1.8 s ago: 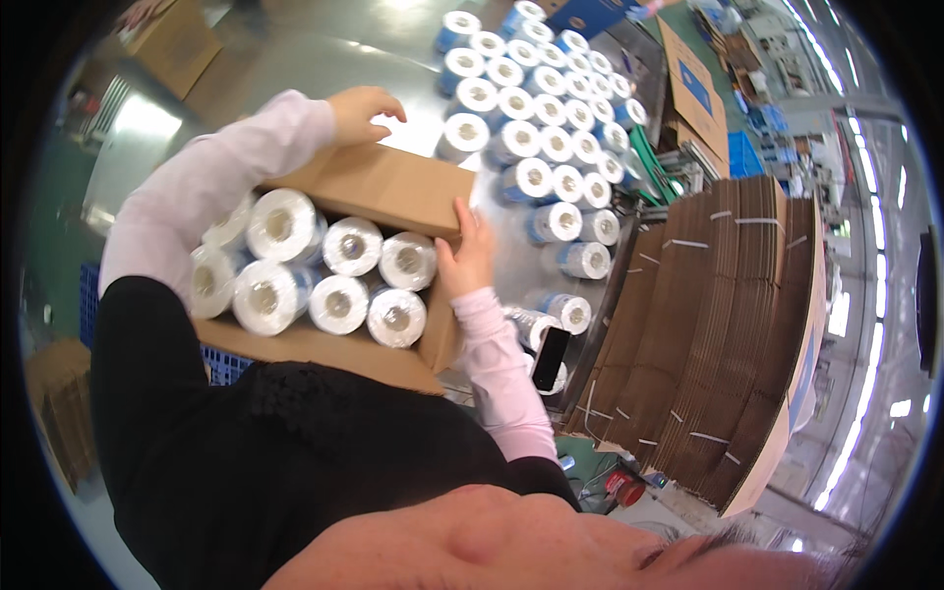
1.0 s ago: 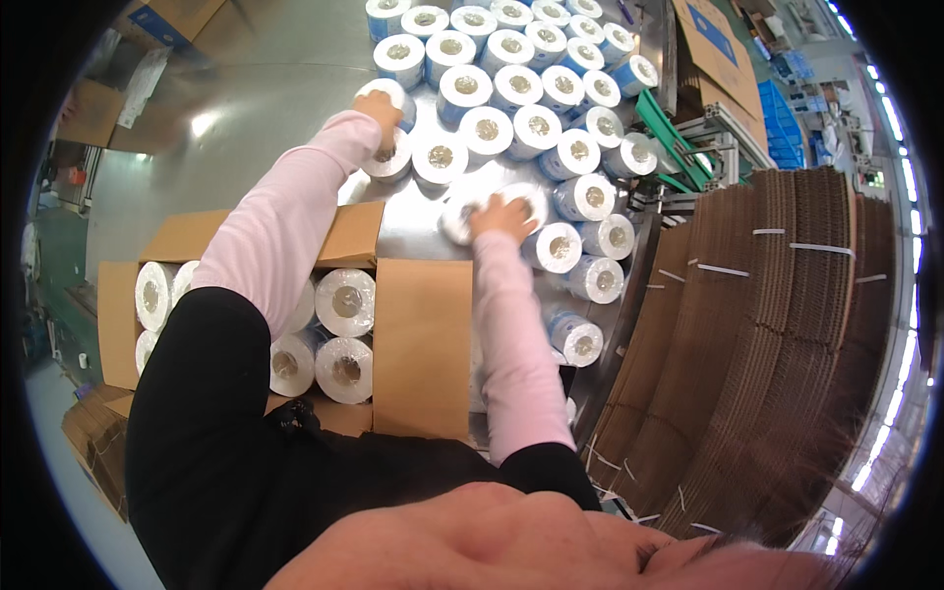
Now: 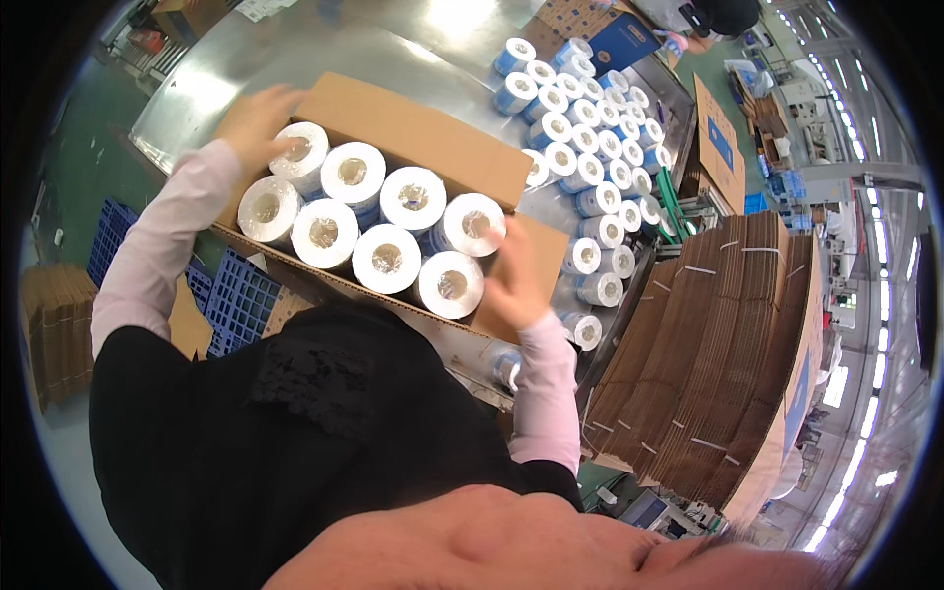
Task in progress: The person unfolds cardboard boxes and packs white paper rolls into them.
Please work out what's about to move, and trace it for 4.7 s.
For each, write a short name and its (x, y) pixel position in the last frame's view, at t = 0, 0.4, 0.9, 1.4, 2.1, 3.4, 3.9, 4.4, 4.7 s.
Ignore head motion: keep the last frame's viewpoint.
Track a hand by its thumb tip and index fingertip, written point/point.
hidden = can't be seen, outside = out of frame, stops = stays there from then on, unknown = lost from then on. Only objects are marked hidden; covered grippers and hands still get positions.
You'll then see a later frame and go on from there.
brown cardboard box with blue label: (381, 221) (383, 218) (366, 217) (330, 112) outside stops
brown cardboard box with blue label: (789, 383) (789, 383) (789, 383) (789, 383) (789, 383) (383, 194) (333, 208) (436, 205) (422, 198)
left hand: (285, 146)/(297, 102) (265, 273)/(265, 233) (330, 198)/(335, 144) (377, 200)/(409, 157) (336, 196)/(351, 177) outside (290, 44)/(307, 0) (288, 251)/(329, 180) (376, 141)/(381, 108)
right hand: (494, 271)/(498, 236) (479, 213)/(485, 220) (480, 230)/(482, 217) (440, 202)/(456, 187) (592, 284)/(604, 271) (456, 300)/(462, 236) (501, 314)/(468, 275) (499, 246)/(501, 248) (558, 191)/(592, 157)

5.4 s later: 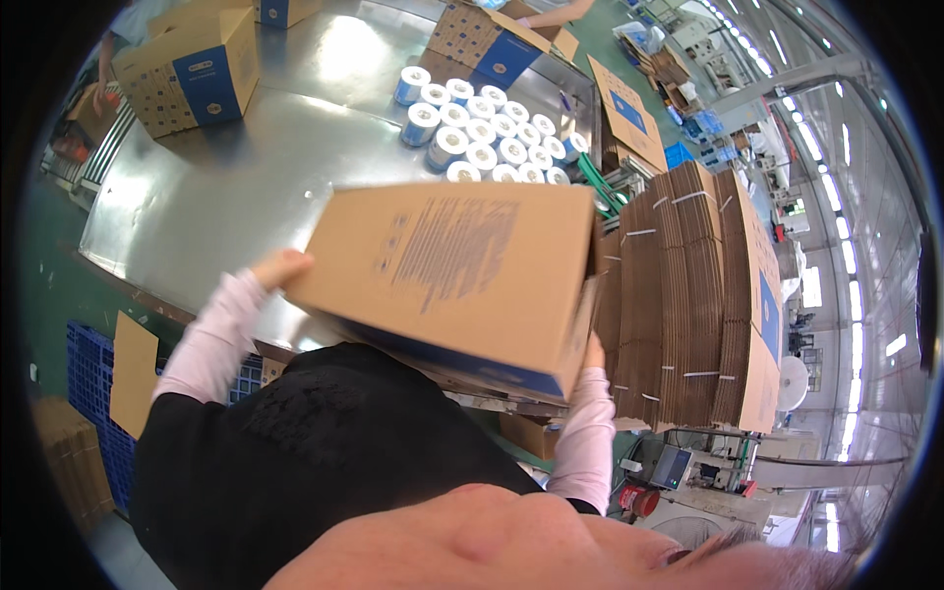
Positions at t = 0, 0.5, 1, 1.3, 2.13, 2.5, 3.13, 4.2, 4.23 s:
brown cardboard box with blue label: (450, 280) (359, 229) (346, 266) (367, 275) (385, 317) (420, 307) (420, 307) (421, 274) (422, 275)
pair of white paper rolls: hidden hidden hidden hidden (434, 219) (464, 227) (457, 199) (398, 297) (398, 297)
pair of white paper rolls: hidden hidden hidden hidden hidden (523, 270) (558, 253) (440, 306) (440, 306)
left hand: (301, 256)/(306, 255) (453, 302)/(468, 266) (225, 187)/(224, 190) (259, 173)/(267, 164) (393, 227)/(402, 217) (465, 244)/(470, 230) (453, 188)/(460, 183) (441, 192)/(459, 184) (430, 193)/(449, 186)
right hand: (582, 324)/(569, 317) (495, 232)/(515, 202) (471, 284)/(482, 264) (500, 259)/(510, 232) (429, 267)/(433, 269) (510, 267)/(515, 256) (563, 255)/(566, 243) (495, 272)/(507, 241) (497, 271)/(507, 240)

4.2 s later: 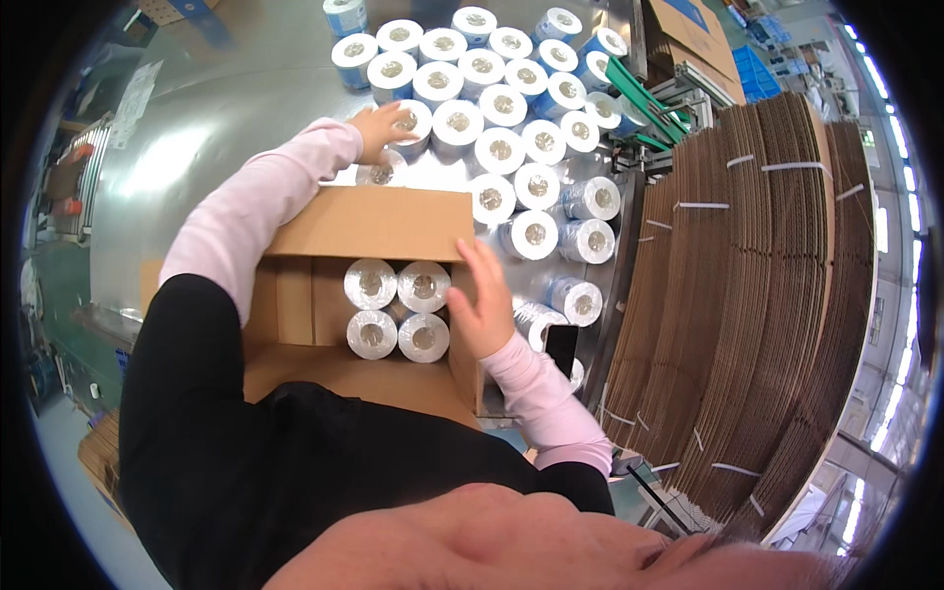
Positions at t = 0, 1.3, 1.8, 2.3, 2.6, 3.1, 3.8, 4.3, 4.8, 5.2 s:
brown cardboard box with blue label: (347, 307) (327, 305) stops
pair of white paper rolls: (395, 145) (218, 338) (259, 303) (259, 303) (259, 303) (259, 303) hidden hidden hidden hidden
pair of white paper rolls: hidden hidden hidden (442, 109) (429, 111) (449, 93) (214, 330) stops
pair of white paper rolls: hidden hidden hidden (553, 237) (541, 234) (549, 237) (268, 323) (269, 319) stops
pair of white paper rolls: hidden hidden hidden hidden hidden hidden hidden (494, 160) (465, 166) (398, 115)
pair of white paper rolls: hidden hidden hidden hidden hidden hidden hidden (581, 204) (552, 213) (519, 273)
left hand: (381, 157)/(409, 139) (210, 358)/(220, 342) (290, 244)/(310, 232) (450, 124)/(456, 95) (439, 127)/(431, 108) (405, 74)/(418, 79) (235, 334)/(248, 308) (504, 186)/(502, 154) (469, 180)/(474, 158) (370, 137)/(403, 117)
right hand: (449, 292)/(465, 240) (298, 326)/(293, 306) (433, 275)/(450, 229) (545, 255)/(542, 224) (520, 242)/(526, 231) (553, 249)/(556, 249) (266, 366)/(237, 325) (533, 225)/(553, 205) (532, 206)/(551, 202) (498, 260)/(506, 258)

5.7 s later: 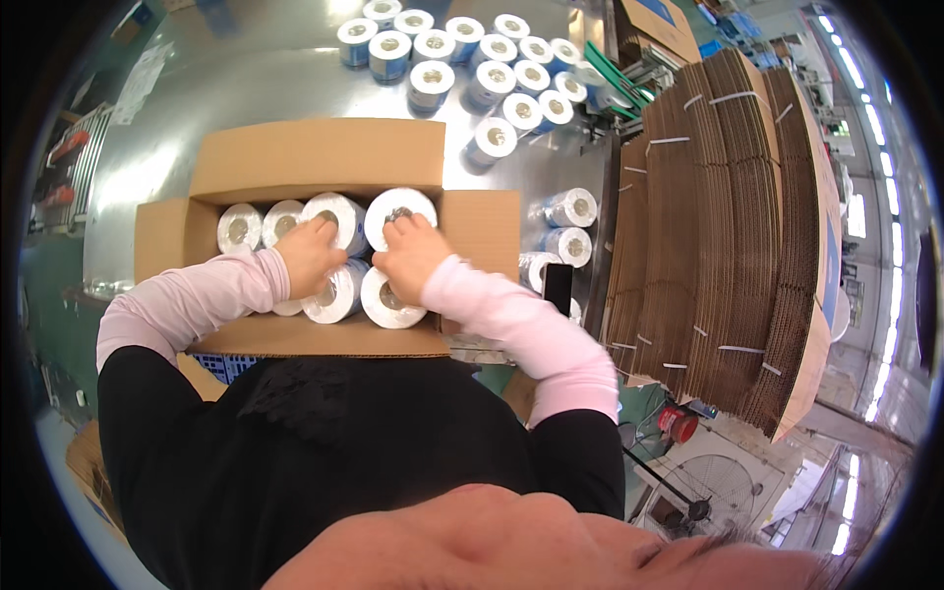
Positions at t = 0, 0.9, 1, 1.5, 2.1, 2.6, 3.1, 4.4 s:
brown cardboard box with blue label: (325, 243) (325, 243) (325, 243) (325, 243) (325, 243) (325, 243) (325, 243) (308, 229)
pair of white paper rolls: (506, 127) (490, 126) (476, 124) (326, 136) (197, 225) stops
pair of white paper rolls: (571, 227) (557, 210) (544, 210) (539, 124) (278, 250) stops
pair of white paper rolls: hidden hidden hidden hidden (401, 82) (401, 82) (394, 102) (341, 229)
pair of white paper rolls: hidden hidden hidden hidden (458, 82) (458, 82) (463, 154) (411, 224)
left hand: (322, 279)/(337, 261) (484, 140)/(493, 134) (472, 136)/(480, 128) (300, 124)/(316, 111) (247, 169)/(251, 160) (375, 99)/(375, 86) (389, 115)/(396, 110) (161, 287)/(148, 277)
right hand: (392, 272)/(385, 263) (551, 212)/(555, 202) (532, 208)/(542, 200) (562, 136)/(551, 127) (298, 224)/(280, 183) (461, 110)/(447, 95) (445, 181)/(457, 168) (508, 193)/(515, 187)

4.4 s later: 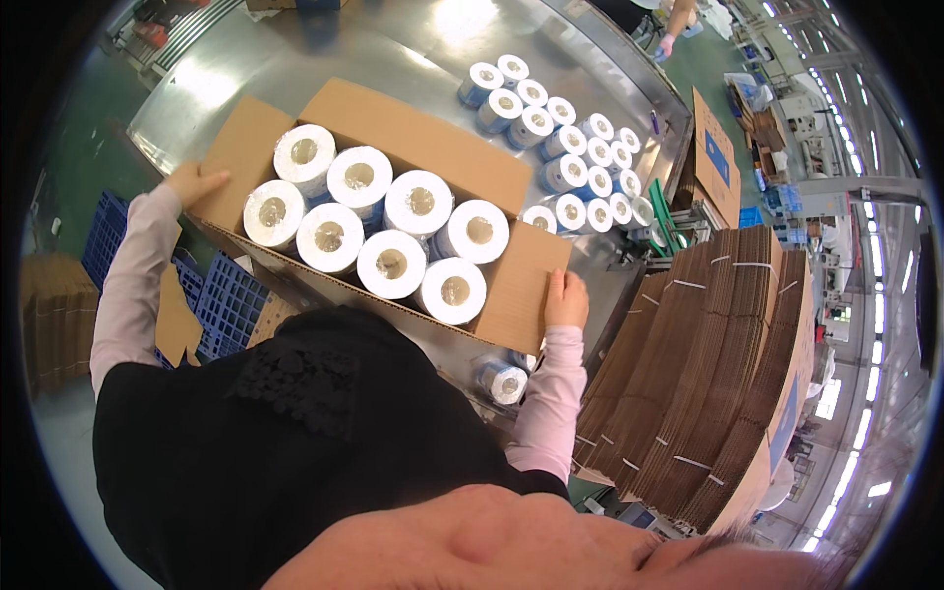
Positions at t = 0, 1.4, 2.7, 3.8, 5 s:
brown cardboard box with blue label: (381, 218) (298, 85) outside stops
brown cardboard box with blue label: (782, 406) (782, 406) (774, 385) (325, 227) (360, 232)
left hand: (223, 181)/(212, 165) (326, 155)/(364, 127) (312, 263)/(319, 251) (297, 38)/(304, 0) (314, 94)/(307, 61)
right hand: (555, 274)/(560, 271) (374, 158)/(386, 140) (723, 463)/(722, 461) (436, 346)/(403, 303) (478, 295)/(532, 247)

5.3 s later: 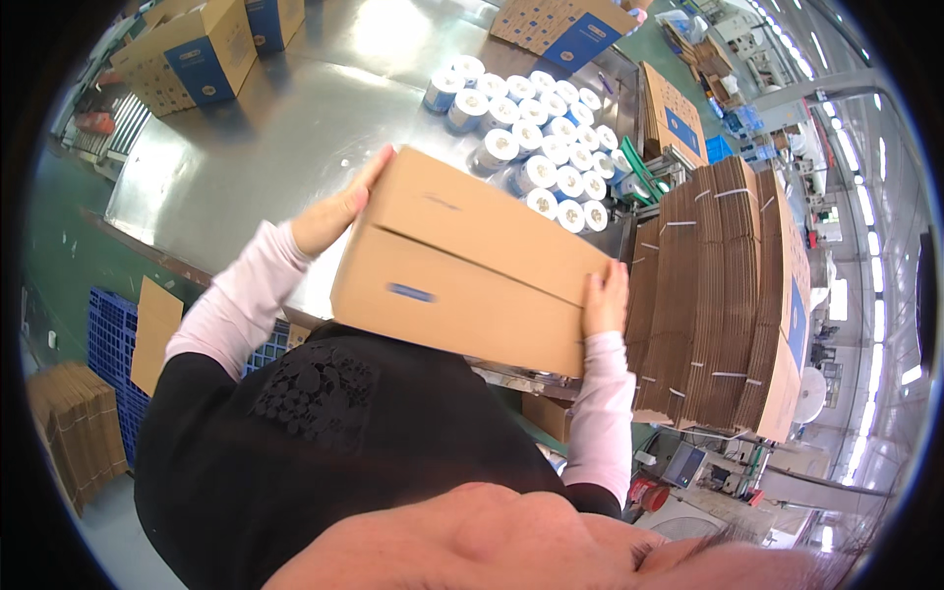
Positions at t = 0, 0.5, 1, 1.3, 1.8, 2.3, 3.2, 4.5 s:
brown cardboard box with blue label: (469, 263) (426, 210) (465, 241) (427, 255) (425, 261) (435, 262) (457, 253) (457, 253)
pair of white paper rolls: hidden hidden hidden hidden hidden hidden (498, 213) (426, 275)
pair of white paper rolls: hidden hidden hidden hidden hidden hidden (567, 201) (486, 277)
left hand: (366, 184)/(386, 153) (278, 128)/(321, 124) (401, 171)/(431, 117) (304, 178)/(314, 189) (343, 178)/(358, 146) (376, 139)/(368, 147) (497, 228)/(505, 215) (432, 291)/(438, 281)
right hand: (593, 275)/(613, 259) (564, 287)/(546, 273) (575, 270)/(597, 248) (551, 311)/(555, 300) (525, 284)/(557, 248) (550, 225)/(563, 226) (550, 215)/(548, 212) (477, 275)/(471, 262)

